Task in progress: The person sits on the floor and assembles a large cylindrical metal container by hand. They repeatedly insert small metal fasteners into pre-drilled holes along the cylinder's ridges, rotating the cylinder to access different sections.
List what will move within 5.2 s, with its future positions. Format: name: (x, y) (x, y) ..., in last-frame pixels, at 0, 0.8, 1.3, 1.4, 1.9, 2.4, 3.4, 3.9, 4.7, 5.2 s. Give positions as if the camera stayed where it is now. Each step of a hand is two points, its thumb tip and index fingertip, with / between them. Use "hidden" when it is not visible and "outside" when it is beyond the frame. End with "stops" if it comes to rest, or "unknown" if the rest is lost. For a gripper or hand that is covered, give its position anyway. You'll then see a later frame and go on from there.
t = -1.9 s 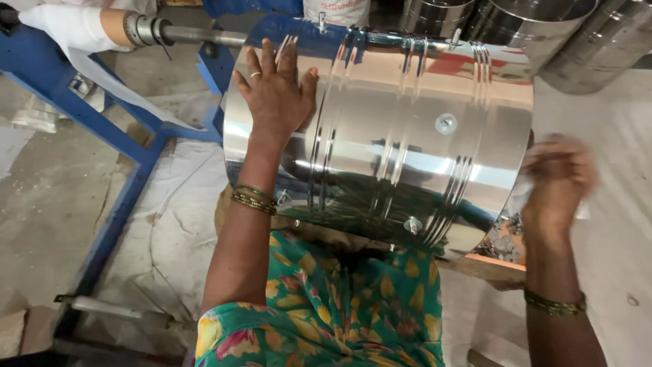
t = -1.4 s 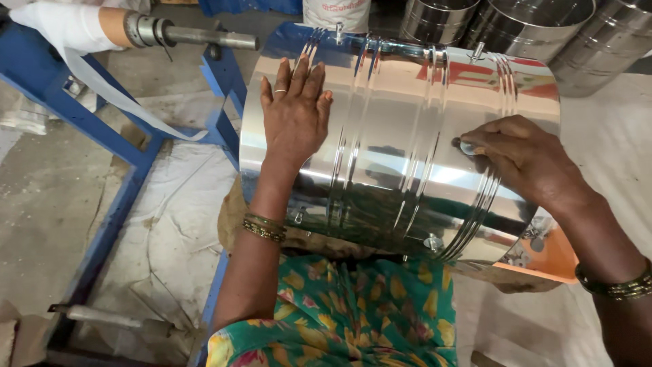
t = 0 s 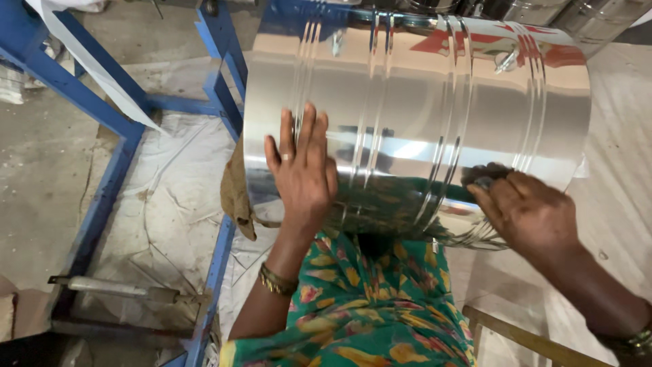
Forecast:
large ribbed stainless steel cylinder with bolts: (413, 124) (414, 131) (418, 125) (419, 120) (410, 125) (417, 127) (410, 126) (422, 132) (408, 144) (433, 111)
left hand: (324, 156)/(321, 115) (339, 226)/(345, 203) (347, 230)/(353, 212) (343, 230)/(347, 212) (280, 176)/(277, 174) (283, 181)/(284, 184) (255, 182)/(258, 173) (267, 218)/(265, 199) (235, 217)/(250, 226) (240, 157)/(256, 164)
right hand: (476, 188)/(495, 191) (492, 224)/(483, 236) (520, 131)/(518, 105) (525, 120)/(522, 96) (509, 107)/(521, 132) (513, 116)/(534, 121) (503, 152)/(525, 170) (513, 177)/(523, 202) (578, 129)/(563, 133) (585, 179)/(566, 198)

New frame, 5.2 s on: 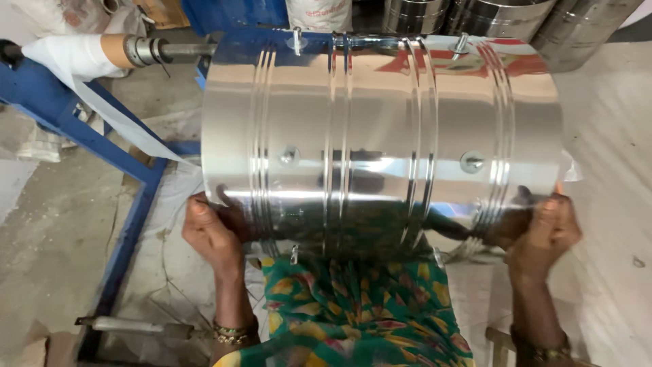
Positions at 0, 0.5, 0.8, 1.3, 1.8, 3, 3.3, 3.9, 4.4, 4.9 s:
large ribbed stainless steel cylinder with bolts: (381, 148) (368, 155) (367, 154) (362, 149) (367, 156) (382, 159) (377, 161) stops
left hand: (199, 205)/(222, 208) (229, 223)/(235, 233) (231, 224)/(236, 235) (231, 229)/(235, 237) (233, 231)/(236, 239) (425, 267)/(397, 242) (473, 223)/(449, 213) (456, 224)/(459, 212) (470, 223)/(456, 213) (458, 229)/(461, 213)
right hand: (547, 203)/(535, 222) (523, 190)/(531, 183) (452, 189)/(457, 172) (449, 194)/(465, 183) (473, 203)/(475, 203) (492, 195)/(480, 194) (487, 198)/(476, 197) (482, 200)/(470, 201) (475, 205)/(463, 201) (481, 198)/(467, 198)

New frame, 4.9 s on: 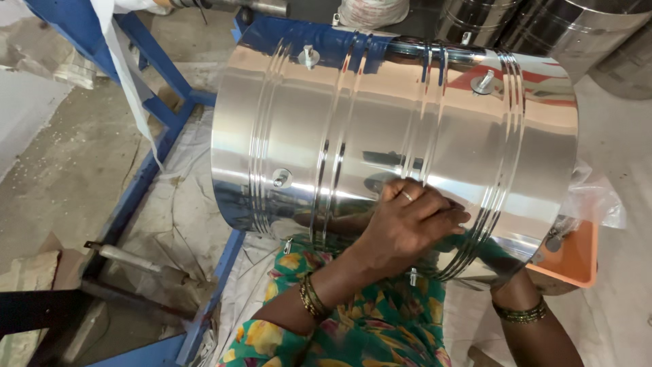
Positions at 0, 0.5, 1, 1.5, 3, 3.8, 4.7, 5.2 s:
large ribbed stainless steel cylinder with bolts: (393, 151) (387, 152) (391, 150) (389, 150) (385, 144) (374, 138) (395, 148) (371, 131)
left hand: (455, 233)/(462, 217) (455, 244)/(459, 237) (461, 234)/(445, 221) (459, 229)/(449, 215) (238, 126)/(234, 143) (236, 144)/(232, 161) (228, 188)/(244, 192) (210, 153)/(227, 162)
right hand: (492, 207)/(477, 204) (491, 209)/(477, 206) (491, 206)/(476, 204) (488, 207)/(472, 205) (486, 195)/(500, 183) (460, 211)/(484, 216) (462, 243)/(470, 266) (408, 253)/(420, 261)

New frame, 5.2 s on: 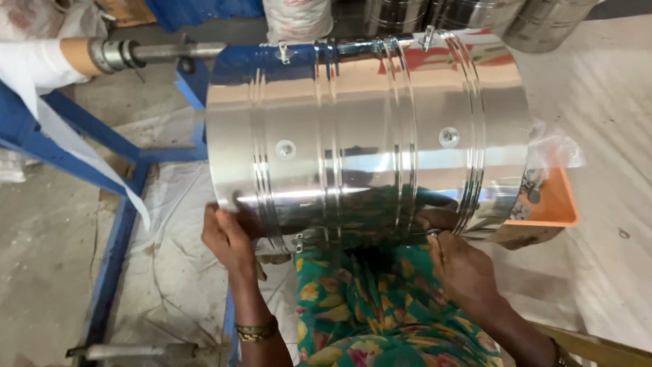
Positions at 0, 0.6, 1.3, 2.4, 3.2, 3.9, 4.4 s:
large ribbed stainless steel cylinder with bolts: (367, 143) (377, 150) (377, 151) (374, 157) stops
left hand: (219, 208)/(234, 212) (228, 222)/(236, 223) (227, 227)/(228, 224) (466, 211)/(443, 217) (467, 201)/(449, 212) (462, 209)/(441, 206) (467, 211)/(462, 200)
right hand: (432, 245)/(444, 249) (473, 193)/(483, 178) (463, 174)/(461, 168) (458, 189)/(455, 187) (453, 187)/(450, 185) stops

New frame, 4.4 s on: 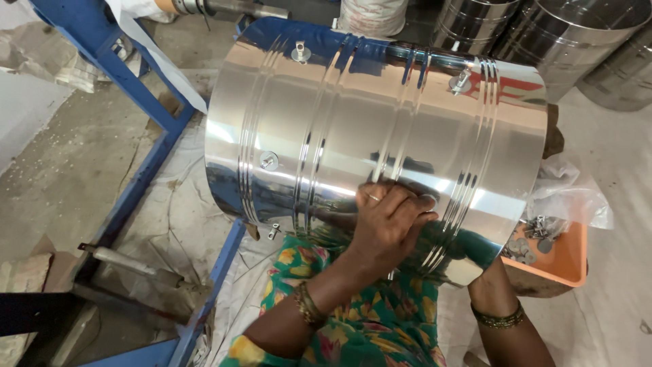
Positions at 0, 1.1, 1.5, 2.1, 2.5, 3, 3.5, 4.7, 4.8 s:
large ribbed stainless steel cylinder with bolts: (375, 148) (376, 147) (382, 147) (367, 131) (366, 131) (366, 133) (371, 133) (389, 134) (388, 135)
left hand: (435, 216)/(432, 203) (430, 221)/(432, 209) (257, 110)/(230, 95) (223, 152)/(222, 174) (217, 160)/(227, 173) (225, 155)/(231, 167) (228, 169)/(235, 180) (216, 175)/(227, 186) (215, 177)/(229, 182)
right hand: (454, 203)/(453, 203) (457, 202)/(458, 203) (468, 193)/(469, 194) (466, 199)/(473, 188) (437, 211)/(445, 192) (446, 223)/(461, 193) (440, 191)/(454, 211) (570, 194)/(543, 201) (573, 203)/(538, 209)

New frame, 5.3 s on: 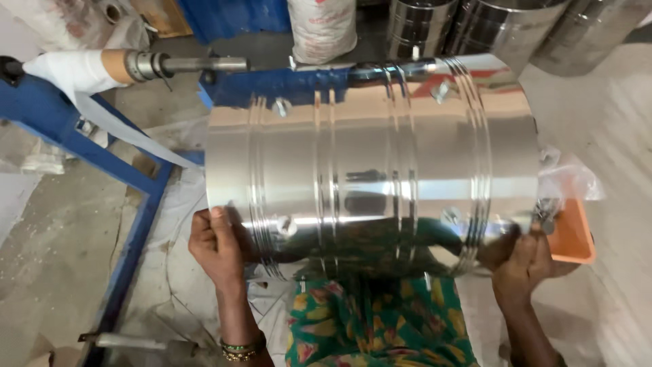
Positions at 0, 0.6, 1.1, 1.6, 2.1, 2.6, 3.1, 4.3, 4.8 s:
large ribbed stainless steel cylinder with bolts: (371, 171) (372, 169) (364, 167) (367, 169) (378, 168) (386, 178) (376, 172) (393, 175) (389, 165)
left hand: (217, 214)/(226, 229) (232, 209)/(238, 222) (230, 209)/(236, 219) (231, 220)/(235, 224) (227, 225)/(232, 238) (243, 210)/(241, 211) (316, 260)/(298, 251) (246, 182)/(225, 185) (246, 206)/(245, 217)
right hand: (528, 237)/(513, 247) (450, 227)/(473, 233) (453, 219)/(472, 244) (522, 146)/(534, 148) (553, 164)/(541, 187) (543, 221)/(529, 221) (540, 238)/(524, 244) (549, 251)/(540, 275) (547, 248)/(568, 232)

